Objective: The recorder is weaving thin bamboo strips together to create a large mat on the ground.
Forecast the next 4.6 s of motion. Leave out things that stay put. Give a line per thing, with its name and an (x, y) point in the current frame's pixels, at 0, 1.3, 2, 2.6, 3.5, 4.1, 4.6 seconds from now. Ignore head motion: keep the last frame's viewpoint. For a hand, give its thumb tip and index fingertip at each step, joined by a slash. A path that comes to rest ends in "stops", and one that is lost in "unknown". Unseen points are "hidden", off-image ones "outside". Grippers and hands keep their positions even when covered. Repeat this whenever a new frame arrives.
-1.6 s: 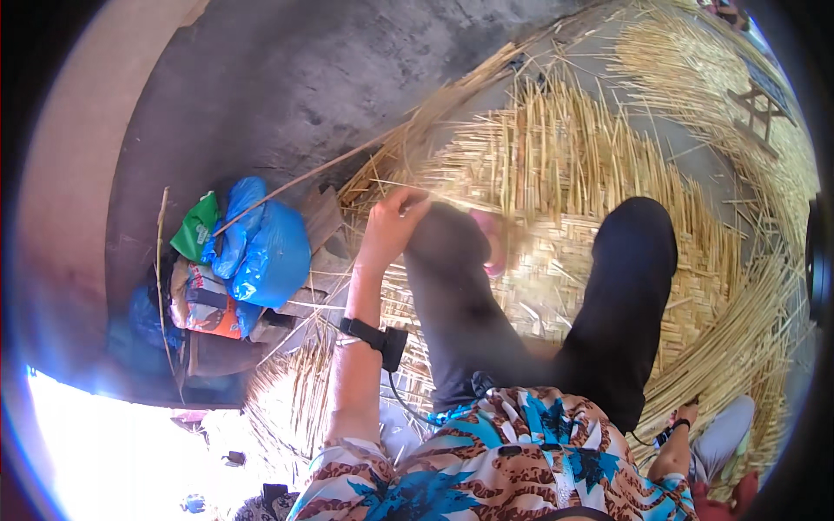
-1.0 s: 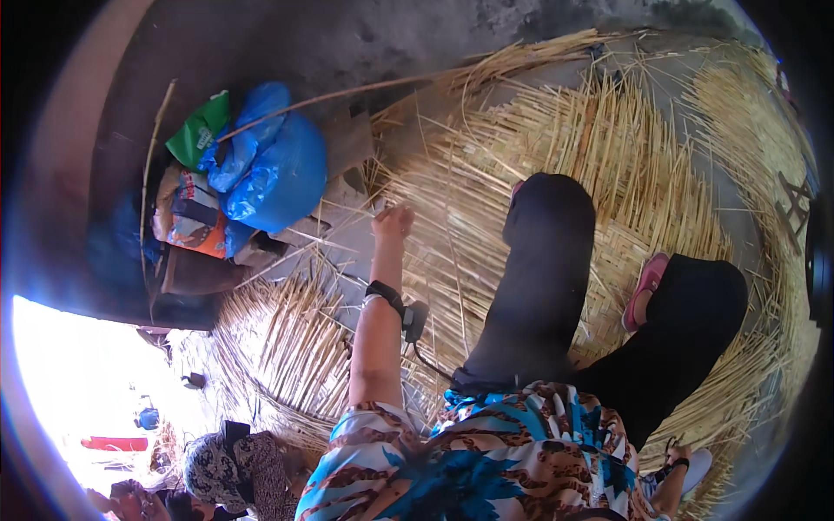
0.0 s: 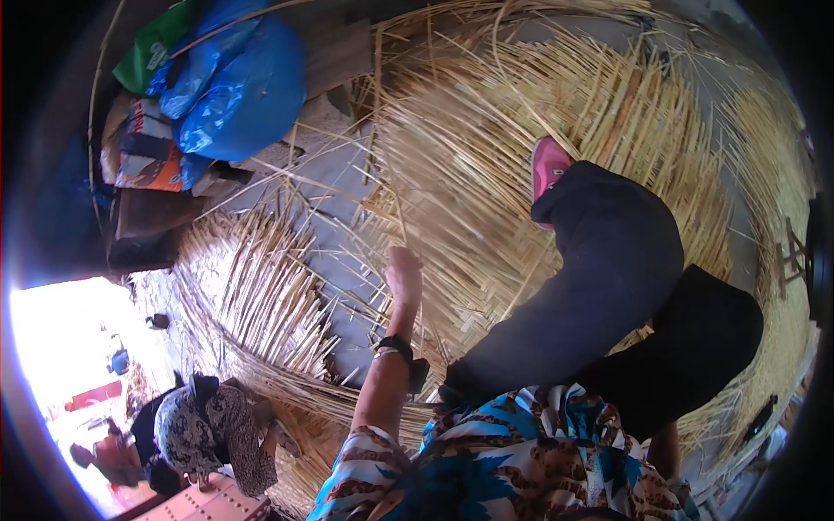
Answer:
long straight bamboo strip: (392, 195) (794, 290) (769, 413) hidden (674, 159) (665, 174) (663, 179)
left hand: (409, 253)/(409, 255) (673, 374)/(661, 367) (738, 389)/(733, 382) (764, 402)/(768, 393) (652, 191)/(651, 199) (635, 200)/(629, 203) (628, 195)/(624, 201)
right hand: (657, 391)/(654, 391) (756, 366)/(758, 349) (775, 421)/(771, 409) unknown

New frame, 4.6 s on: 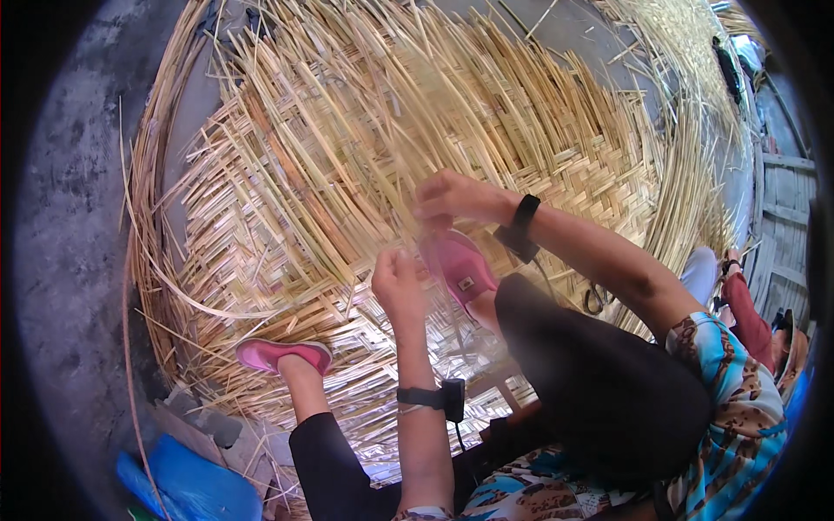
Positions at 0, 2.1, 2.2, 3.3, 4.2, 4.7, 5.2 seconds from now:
long straight bamboo strip: (405, 163) (391, 158) (391, 158) (399, 162) (417, 199) (400, 175) (383, 149)
left hand: (402, 249)/(408, 258) (410, 247)/(429, 250) (407, 249)/(426, 250) (420, 266)/(425, 267) (421, 250)/(417, 259) (429, 255)/(430, 249) (430, 263)/(432, 270)
right hand: (417, 213)/(427, 218) (396, 219)/(407, 224) (396, 216)/(408, 222) (404, 227)/(411, 231) (419, 196)/(420, 198) (411, 209)/(416, 215) (401, 224)/(416, 226)

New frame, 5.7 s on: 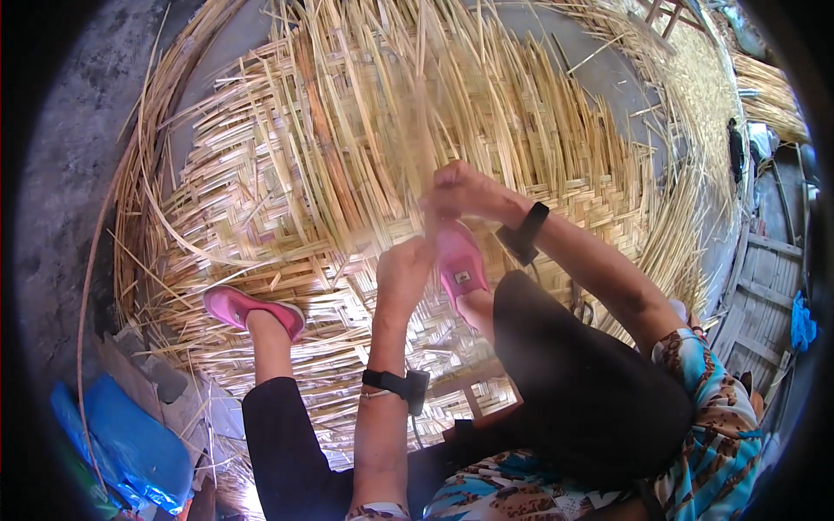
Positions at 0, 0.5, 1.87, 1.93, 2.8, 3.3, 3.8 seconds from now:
long straight bamboo strip: (425, 130) (388, 151) (389, 156) (388, 155) hidden hidden hidden
curved pale bamboo strip: (180, 240) (180, 240) (180, 240) (180, 240) (180, 240) (180, 240) (139, 294)
left hand: (433, 250)/(427, 257) (411, 231)/(411, 235) (408, 238)/(399, 237) (410, 236)/(398, 236) (336, 247)/(334, 254) (254, 278)/(267, 267) (221, 310)/(230, 297)
right hand: (423, 202)/(434, 210) (398, 207)/(409, 210) (400, 200)/(405, 195) (403, 205)/(406, 199) (560, 261)/(573, 270) (564, 309)/(572, 309) (565, 336)/(571, 324)

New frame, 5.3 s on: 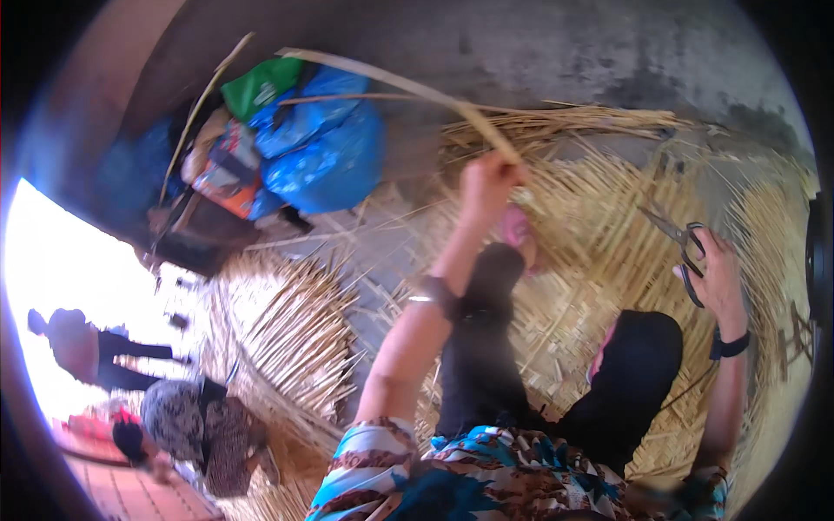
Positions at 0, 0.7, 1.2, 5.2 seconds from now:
curved pale bamboo strip: (410, 86) (640, 120) (393, 99) (566, 346)
black metal scissors: (682, 240) (637, 256) hidden hidden
left hand: (519, 169)/(520, 168) (599, 222)/(592, 218) (470, 242)/(463, 229) (647, 362)/(636, 344)
right hand: (685, 267)/(698, 240) (648, 265)/(652, 232) (673, 279)/(677, 284) unknown

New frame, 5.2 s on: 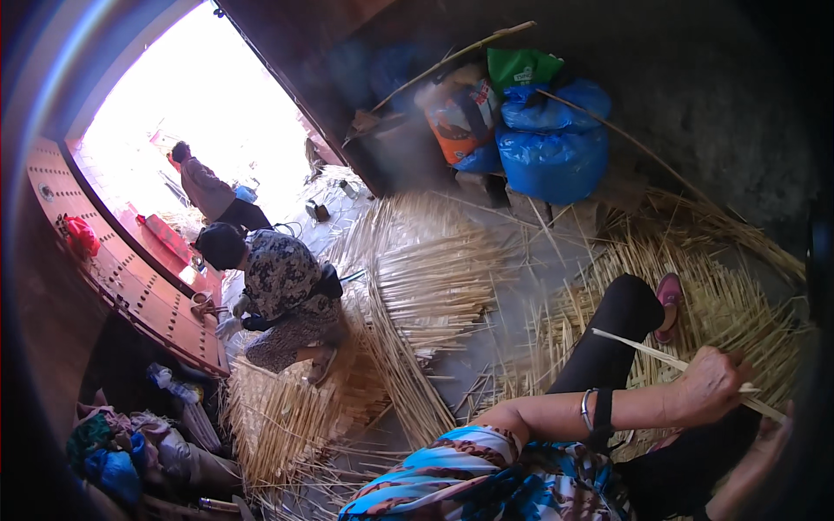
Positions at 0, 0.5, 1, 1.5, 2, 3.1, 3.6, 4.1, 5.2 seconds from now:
curved pale bamboo strip: (684, 366) (723, 384) (756, 406) hidden hidden hidden hidden hidden (736, 393)
left hand: (728, 402)/(730, 378) (710, 385)/(711, 369) (691, 380)/(700, 375) (751, 466)/(738, 458) unknown

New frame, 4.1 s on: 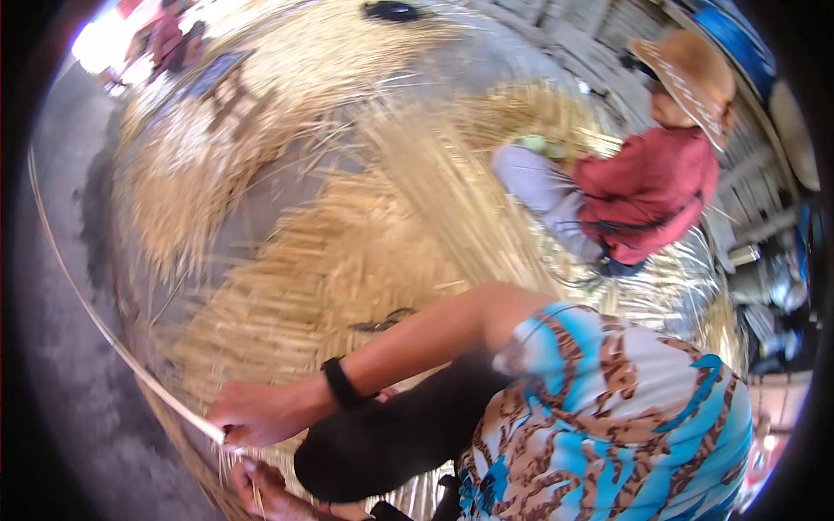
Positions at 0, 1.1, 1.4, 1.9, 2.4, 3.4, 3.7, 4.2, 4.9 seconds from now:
curved pale bamboo strip: (117, 345) (268, 391) (271, 418) (296, 425) (262, 376) (272, 357) (259, 377) (260, 372) hidden
left hand: (241, 460)/(258, 467) (340, 434)/(335, 434) (336, 459)/(323, 457) (345, 469)/(341, 470) (321, 482)/(326, 479) (339, 455)/(322, 455) (349, 426)/(334, 422) (340, 418)/(333, 412) (326, 408)/(328, 405)
right hand: (236, 446)/(235, 431) (296, 404)/(302, 402) (317, 416)/(319, 411) (341, 416)/(341, 413) (304, 403)/(305, 400) (289, 374)/(290, 377) (302, 401)/(305, 399) (301, 406)/(305, 404) (467, 252)/(465, 233)

